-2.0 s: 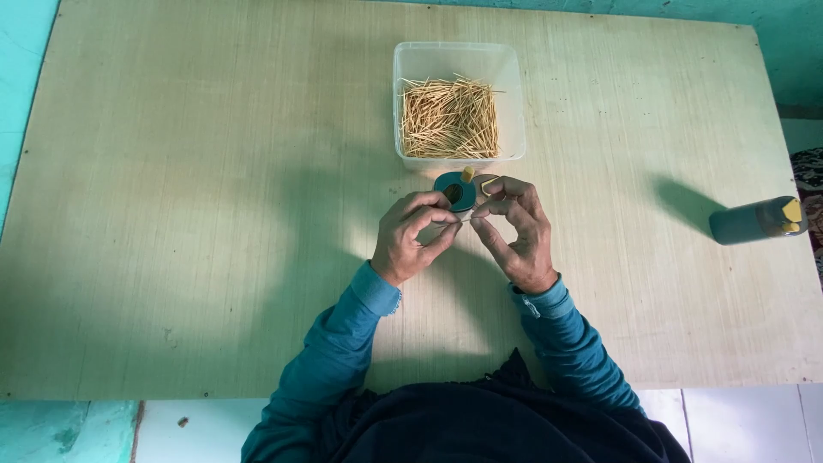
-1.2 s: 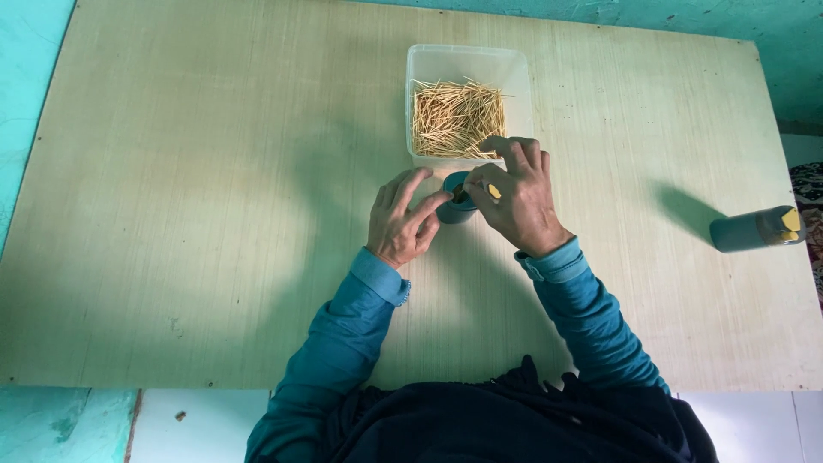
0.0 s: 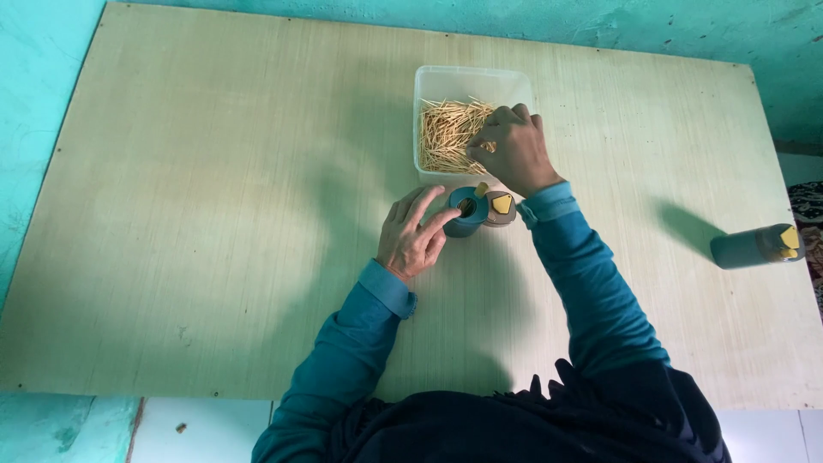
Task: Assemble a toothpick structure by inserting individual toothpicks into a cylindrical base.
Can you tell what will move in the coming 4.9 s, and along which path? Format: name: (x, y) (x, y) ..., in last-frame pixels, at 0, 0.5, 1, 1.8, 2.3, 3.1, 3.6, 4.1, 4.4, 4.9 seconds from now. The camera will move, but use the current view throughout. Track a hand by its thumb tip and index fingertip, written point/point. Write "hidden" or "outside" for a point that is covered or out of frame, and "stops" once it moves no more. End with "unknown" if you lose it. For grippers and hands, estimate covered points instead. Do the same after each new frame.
wooden toothpick: hidden hidden (485, 166) (487, 235) (486, 240) (478, 234) (476, 236) (476, 236) (478, 231) (479, 230)
left hand: (439, 224)/(461, 210) (439, 220)/(463, 203) (442, 218)/(460, 208) (470, 238)/(469, 235) (468, 239)/(466, 236) (459, 233)/(458, 236) (471, 238)/(470, 236) (477, 240)/(472, 238) (465, 232)/(466, 233) (459, 233)/(462, 231)
right hand: (467, 154)/(478, 145) (451, 141)/(462, 139) (486, 157)/(486, 155) (482, 237)/(483, 233) (477, 239)/(479, 235) (486, 235)/(490, 231) (476, 242)/(479, 238) (480, 237)/(483, 231) (490, 231)/(492, 227) (494, 228)/(494, 230)

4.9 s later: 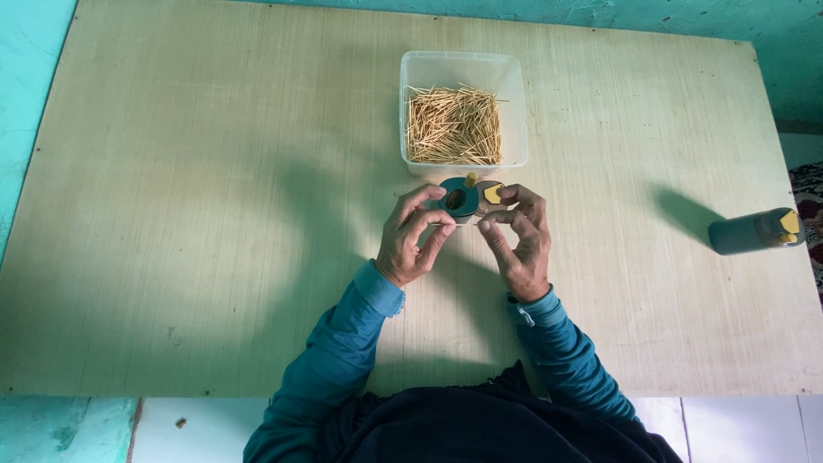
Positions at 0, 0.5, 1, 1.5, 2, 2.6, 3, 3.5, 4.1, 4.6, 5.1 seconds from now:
wooden toothpick: (468, 224) (468, 227) (466, 239) (472, 232) (484, 206) (454, 196) hidden hidden hidden hidden hidden
wooden toothpick: hidden hidden hidden hidden hidden hidden hidden hidden hidden (456, 120) (483, 208)
left hand: (448, 227)/(451, 225) (449, 226)/(452, 224) (467, 240)/(466, 236) (463, 235)/(461, 232) (453, 219)/(442, 195) (456, 221)/(445, 185) (454, 221)/(443, 185) (458, 220)/(445, 186) (459, 228)/(457, 196) (462, 233)/(460, 201) (465, 233)/(461, 206)
right hand: (483, 221)/(484, 223) (478, 227)/(480, 226) (452, 242)/(459, 238) (484, 227)/(483, 224) (511, 202)/(511, 200) (455, 196)/(464, 186) (453, 200)/(458, 192) (471, 172)/(475, 169) (460, 136)/(467, 133) (457, 117)/(466, 114) (510, 191)/(503, 190)

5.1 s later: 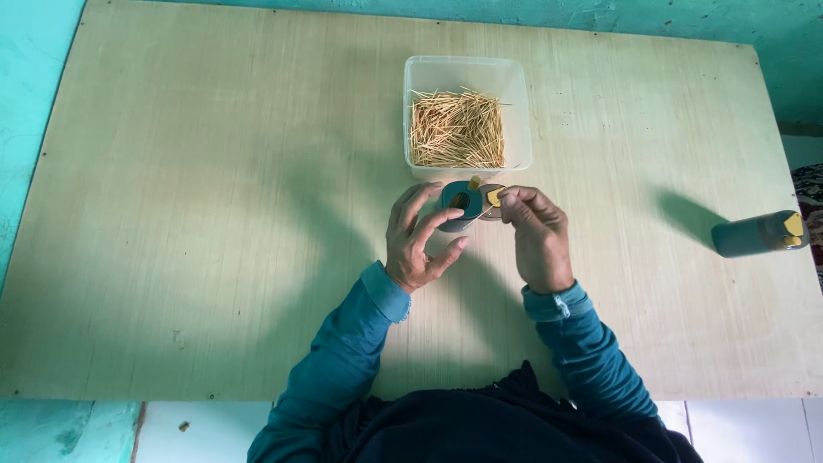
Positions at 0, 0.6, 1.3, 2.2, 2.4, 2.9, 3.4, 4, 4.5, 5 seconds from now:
wooden toothpick: (484, 212) (480, 228) (474, 229) (474, 229) (473, 228) (459, 228) (473, 232) (495, 217) (481, 226) (479, 225)
left hand: (465, 238)/(461, 211) (464, 232)/(462, 229) (465, 233)/(465, 228) (467, 235)/(465, 228) (466, 233)/(462, 227) (461, 229)/(458, 224) (470, 236)/(467, 234) (459, 226)/(456, 223) stops
right hand: (510, 196)/(503, 195) (483, 232)/(485, 220) (480, 230)/(481, 230) (479, 230)/(477, 231) (483, 228)/(480, 227) (498, 222)/(494, 220) (474, 235)/(472, 229) (519, 215)/(518, 213) (497, 223)/(496, 220) (497, 220)/(499, 222)

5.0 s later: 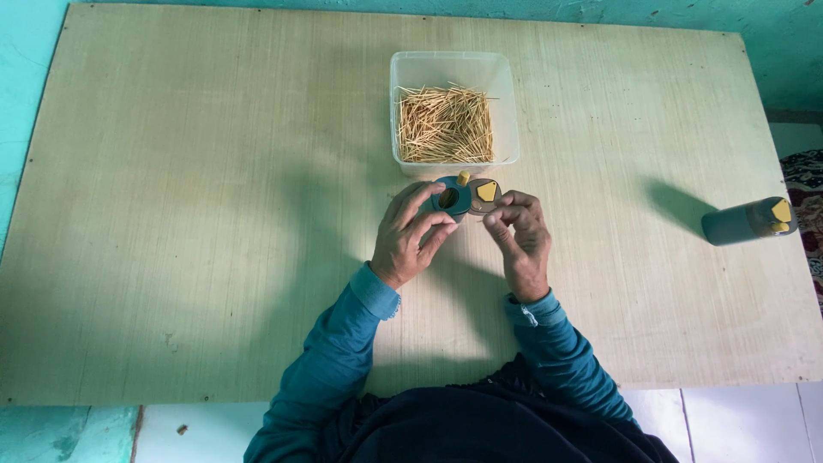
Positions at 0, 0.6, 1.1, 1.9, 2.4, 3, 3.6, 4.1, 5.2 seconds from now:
wooden toothpick: (471, 221) (466, 220) (462, 228) (481, 225) (475, 199) (445, 189) (449, 188) hidden hidden
left hand: (454, 224)/(451, 221) (453, 223)/(449, 218) (460, 231)/(457, 228) (461, 229)/(456, 227) (449, 211)/(438, 188) stops
right hand: (489, 216)/(490, 218) (481, 219)/(481, 215) (456, 236)/(457, 232) (500, 218)/(502, 215) (497, 193)/(504, 189) (448, 186)/(457, 184) (456, 188)/(463, 186) (452, 191)/(456, 183) (439, 109)/(442, 104)

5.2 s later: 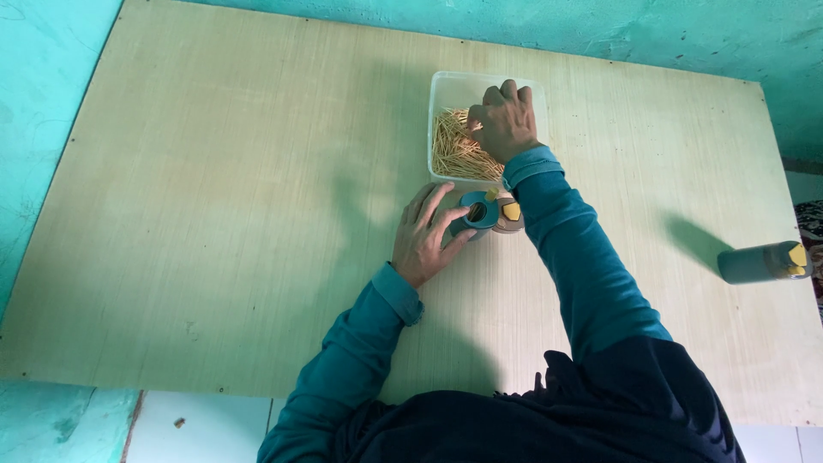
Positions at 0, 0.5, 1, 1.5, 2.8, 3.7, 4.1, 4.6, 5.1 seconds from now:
wooden toothpick: hidden (497, 111) (529, 155) (527, 161) (496, 233) (491, 235) (490, 236) (474, 241) (488, 246)
left hand: (472, 232)/(466, 207) (476, 234)/(468, 207) (475, 232)/(473, 208) (475, 231)/(474, 210) (480, 236)/(477, 229) (481, 239)/(480, 231) (480, 239)/(479, 231) (485, 244)/(487, 243) (490, 250)/(486, 247)
right hand: (468, 131)/(472, 128) (503, 117)/(507, 119) (541, 155)/(545, 153) (539, 162)/(541, 155) (508, 232)/(508, 220) (502, 238)/(500, 238) (499, 237)/(497, 236) (483, 247)/(482, 244) (494, 248)/(492, 241)

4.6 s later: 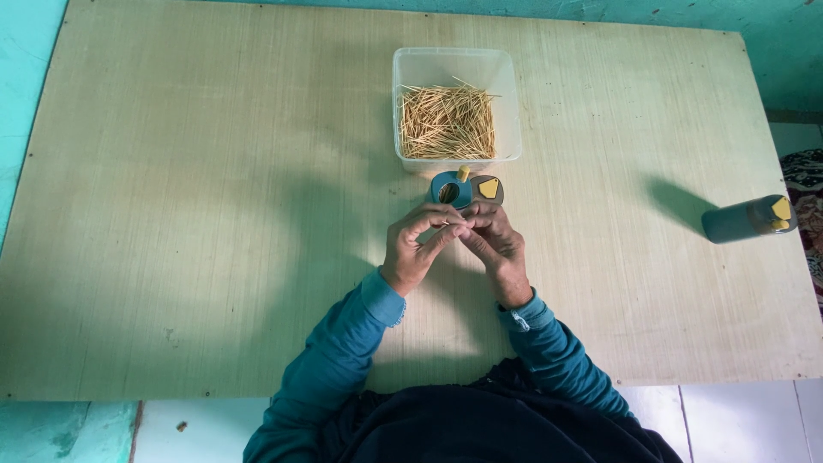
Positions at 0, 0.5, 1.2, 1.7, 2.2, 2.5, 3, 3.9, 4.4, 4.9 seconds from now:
wooden toothpick: (449, 224) (464, 228) (474, 219) (465, 226) (467, 230) (468, 231) (477, 226) (463, 190) (445, 189) hidden
left hand: (459, 226)/(461, 225) (466, 231)/(462, 229) (452, 225)/(452, 219) (454, 228)/(455, 225) (461, 232)/(459, 229) (462, 232)/(460, 228) (457, 228)/(458, 222) (423, 200)/(435, 188) (426, 203)/(441, 189) (426, 206)/(441, 191)
right hand: (459, 229)/(459, 226) (470, 229)/(467, 222) (493, 216)/(494, 214) (477, 226)/(474, 226) (473, 231)/(473, 219) (473, 229)/(471, 224) (494, 221)/(497, 221) (480, 183)/(489, 181) (447, 189)/(458, 182) (455, 186)/(463, 184)

